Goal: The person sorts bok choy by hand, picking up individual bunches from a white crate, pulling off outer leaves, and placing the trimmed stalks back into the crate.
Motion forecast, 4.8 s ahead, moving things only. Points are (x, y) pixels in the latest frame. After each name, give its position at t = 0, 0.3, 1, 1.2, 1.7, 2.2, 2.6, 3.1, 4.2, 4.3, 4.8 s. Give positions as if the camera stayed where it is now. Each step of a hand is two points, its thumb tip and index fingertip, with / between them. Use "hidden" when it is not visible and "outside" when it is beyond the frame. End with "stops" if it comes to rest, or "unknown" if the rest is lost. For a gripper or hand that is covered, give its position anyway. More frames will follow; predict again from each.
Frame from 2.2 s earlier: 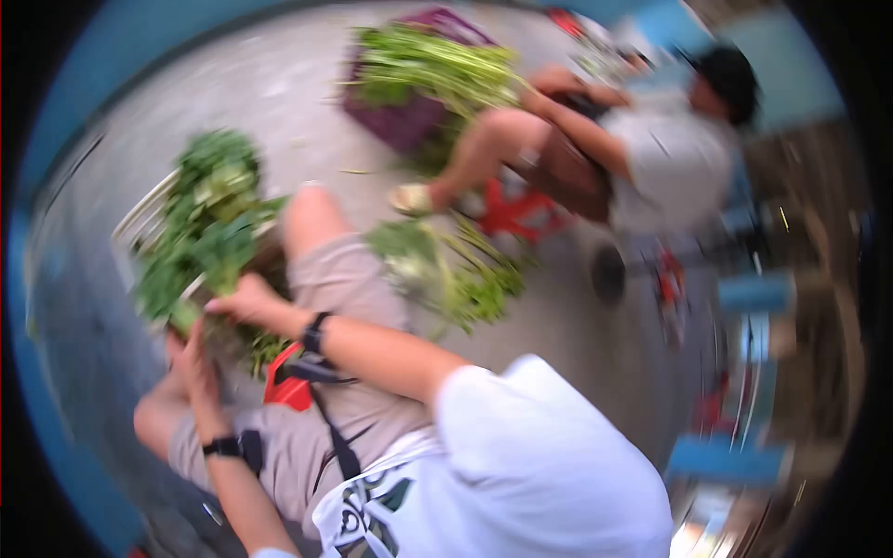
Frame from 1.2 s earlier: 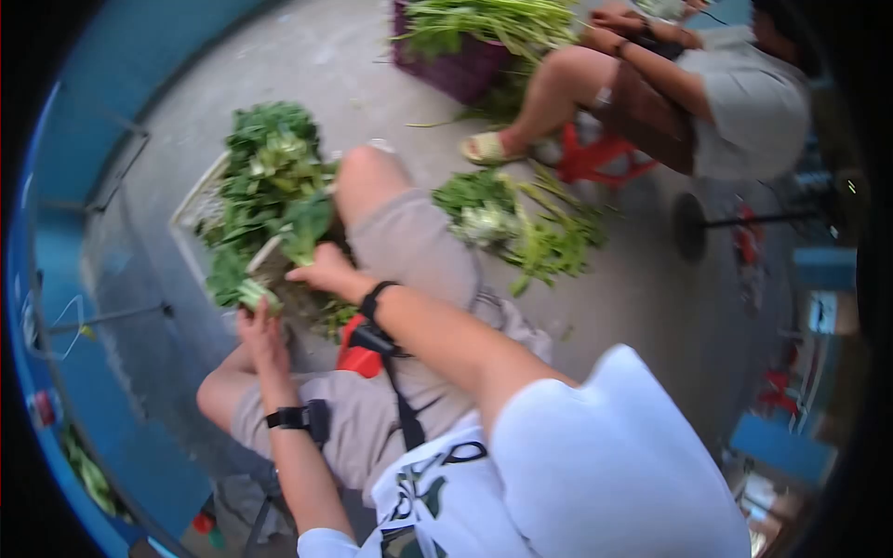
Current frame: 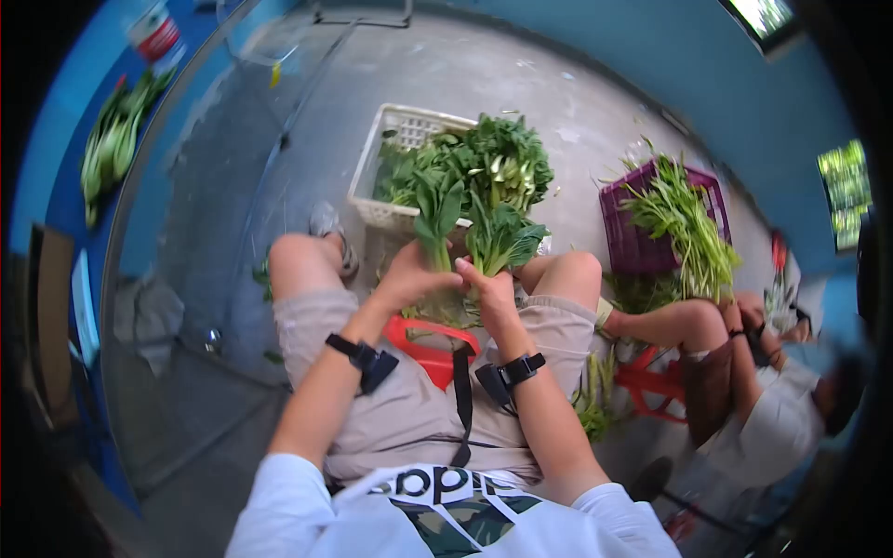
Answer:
large bunch of bok choy leaves: (498, 240) (510, 236) (512, 233) (536, 238) (512, 238) (504, 236) (512, 236) (507, 233) (518, 232) (513, 234) (507, 233)
small bok choy head: (437, 223) (437, 227) (417, 213) (390, 203) (467, 223) (458, 217) (422, 208) (447, 211) (461, 213) (462, 217) (454, 218)
left hand: (454, 277)/(447, 246) (457, 281)/(457, 240) (438, 242)/(439, 233) (409, 220)/(407, 214) (456, 263)/(451, 230) (463, 271)/(458, 237) (439, 243)/(430, 226) (459, 267)/(448, 225) (448, 248)/(448, 225) (454, 255)/(452, 231) (458, 260)/(457, 236)
right hand: (460, 262)/(465, 261) (470, 259)/(473, 255) (468, 253)/(470, 251) (499, 241)/(503, 239) (463, 259)/(472, 256) (462, 257)/(468, 253) (469, 258)/(471, 261) (464, 255)/(470, 252) (480, 249)/(483, 245) (469, 255)/(474, 248) (465, 255)/(471, 247)

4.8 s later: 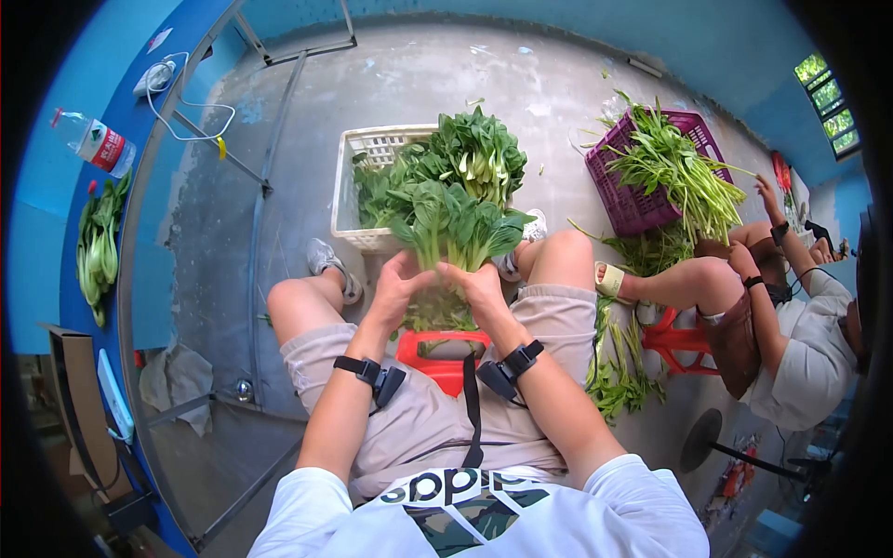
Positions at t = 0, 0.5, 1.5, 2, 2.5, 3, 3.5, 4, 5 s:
small bok choy head: (423, 234) (411, 239) (425, 239) (421, 237) (413, 243) (425, 244) (402, 265) (393, 253) (430, 245)
left hand: (435, 275)/(431, 250) (429, 267)/(424, 249) (425, 269)/(430, 250) (428, 267)/(433, 252) (431, 268)/(429, 259) (432, 268)/(430, 264) (438, 274)/(434, 270) (416, 267)/(416, 261) (437, 272)/(435, 259)
right hand: (440, 269)/(446, 258) (444, 266)/(448, 262) (441, 267)/(447, 258) (440, 268)/(446, 260) (447, 265)/(452, 259) (442, 267)/(448, 259) (455, 257)/(459, 253) (456, 252)/(457, 248) (444, 262)/(443, 257)

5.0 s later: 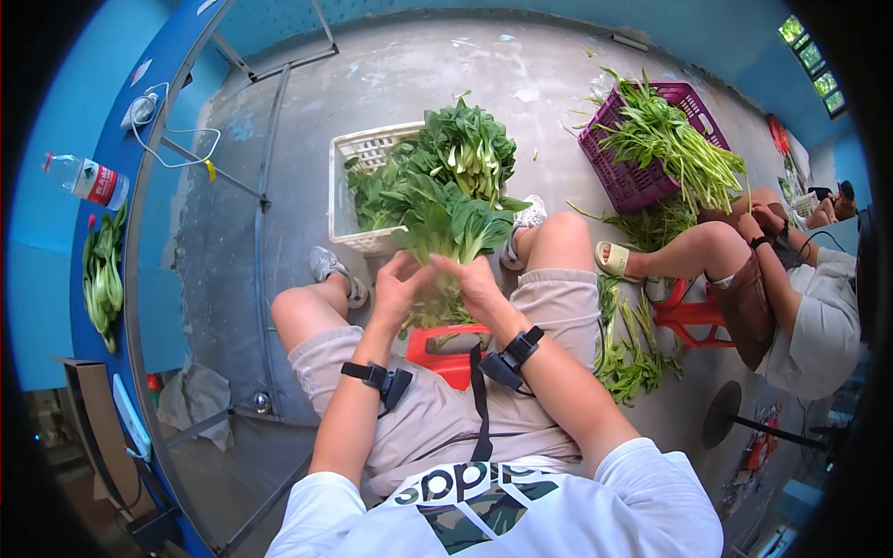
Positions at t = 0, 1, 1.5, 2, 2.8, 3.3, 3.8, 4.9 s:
large bunch of bok choy leaves: (467, 229) (469, 225) (498, 224) (469, 224) (469, 226) (478, 224) (466, 227) (464, 225)
small bok choy head: (421, 241) (412, 242) (373, 233) (420, 235) (413, 250) (416, 255) (426, 247) (414, 251)
left hand: (431, 268)/(429, 255) (432, 270)/(428, 258) (384, 247)/(386, 235) (424, 263)/(427, 243) (424, 260)/(423, 256) (413, 256)/(414, 250) (421, 260)/(422, 240) (423, 264)/(418, 250)
right hand: (436, 257)/(436, 252) (436, 262)/(442, 254) (458, 248)/(462, 244) (435, 262)/(440, 248) (435, 264)/(440, 255) (445, 253)/(451, 244) (438, 265)/(439, 250) (435, 261)/(438, 254)

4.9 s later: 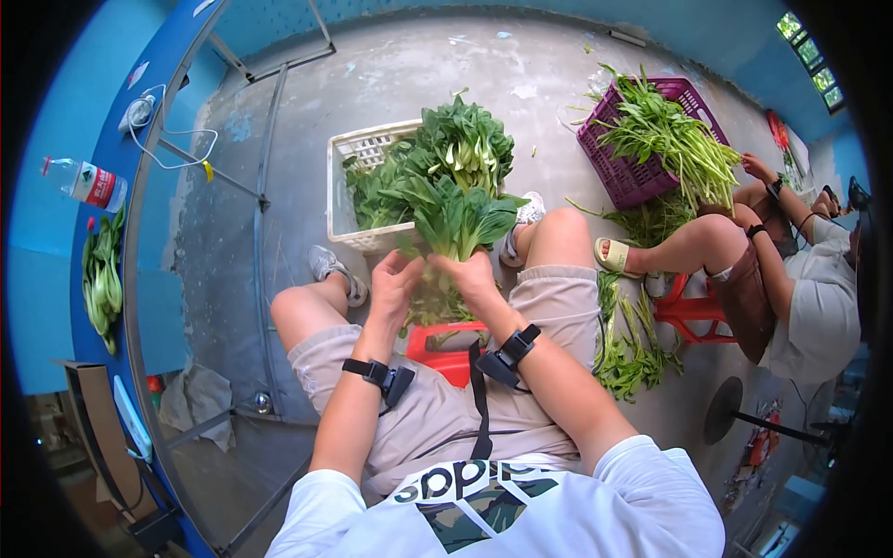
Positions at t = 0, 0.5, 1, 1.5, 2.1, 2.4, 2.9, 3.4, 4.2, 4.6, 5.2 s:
large bunch of bok choy leaves: (462, 222) (456, 224) (461, 224) (471, 223) (463, 219) (461, 219) (497, 217) (453, 238) (473, 112) (466, 139) (468, 141)
left hand: (421, 261)/(416, 248) (418, 263)/(417, 248) (420, 261)/(427, 257) (438, 272)/(435, 258) (433, 269)/(426, 258) (435, 274)/(432, 264) (402, 251)/(407, 250) (429, 276)/(427, 270) (445, 282)/(443, 275) (444, 263)/(441, 254) (439, 274)/(436, 264)
right hand: (433, 258)/(436, 252) (428, 264)/(435, 249) (434, 261)/(437, 251) (444, 255)/(446, 249) (435, 260)/(439, 248) (434, 264)/(439, 251) (455, 241)/(462, 233) (434, 279)/(435, 275) (459, 128)/(470, 119) (458, 152)/(466, 143) (455, 156)/(481, 133)

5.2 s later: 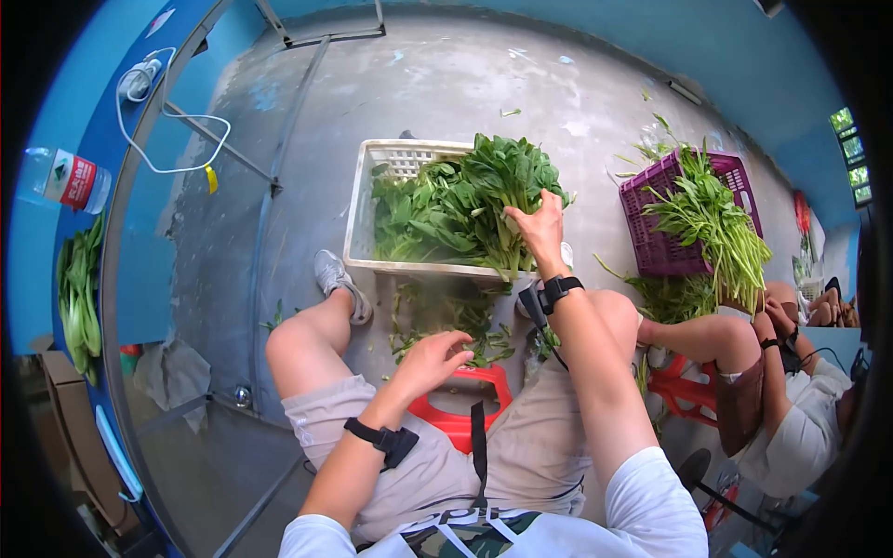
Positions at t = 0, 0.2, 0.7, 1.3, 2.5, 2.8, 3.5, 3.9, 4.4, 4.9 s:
leafy bok choy head: hidden hidden hidden hidden hidden hidden hidden (409, 210) (403, 193) (407, 137)
left hand: (469, 354)/(467, 339) (417, 304)/(423, 293) (438, 258)/(433, 255) (415, 209)/(413, 195) (410, 190)/(403, 189) (402, 196)/(399, 192) (406, 198)/(404, 189) (408, 193)/(405, 193) (401, 177)/(388, 177) (408, 163)/(399, 142)
right hand: (510, 211)/(543, 190) (517, 210)/(555, 185) (499, 197)/(519, 144) (486, 175)/(488, 149) (484, 169)/(485, 156) (484, 169)/(485, 156) (488, 167)/(488, 156) (496, 159)/(498, 152) (513, 160)/(514, 158) (455, 184)/(412, 209)

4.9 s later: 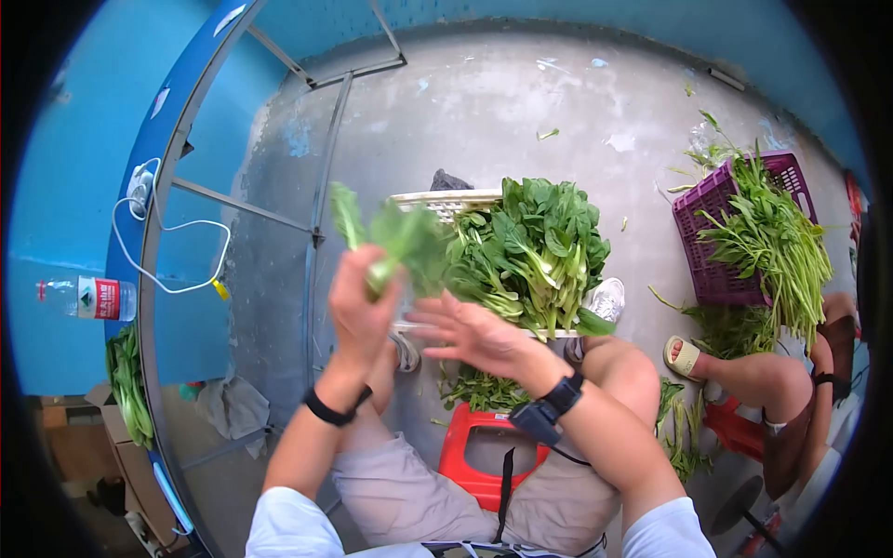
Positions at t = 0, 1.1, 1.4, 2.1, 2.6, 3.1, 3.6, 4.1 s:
leafy bok choy head: (391, 243) (488, 447) (469, 441) (420, 415) (429, 417) (422, 412) (422, 411) (420, 419)
single bok choy leaf: hidden hidden hidden (485, 413) (504, 407) (498, 414) (519, 414) (480, 415)
left hand: (396, 271)/(380, 252) (458, 477)/(461, 439) (474, 480)/(466, 436) (453, 456)/(457, 435) (467, 459)/(470, 433) (464, 457)/(467, 429) (456, 448)/(454, 421) (458, 461)/(462, 440)
right hand: (448, 293)/(415, 308) (469, 476)/(465, 455) (469, 485)/(468, 455) (473, 457)/(470, 435) (468, 454)/(478, 442) (475, 443)/(478, 438) (492, 431)/(493, 426) (470, 446)/(468, 441)

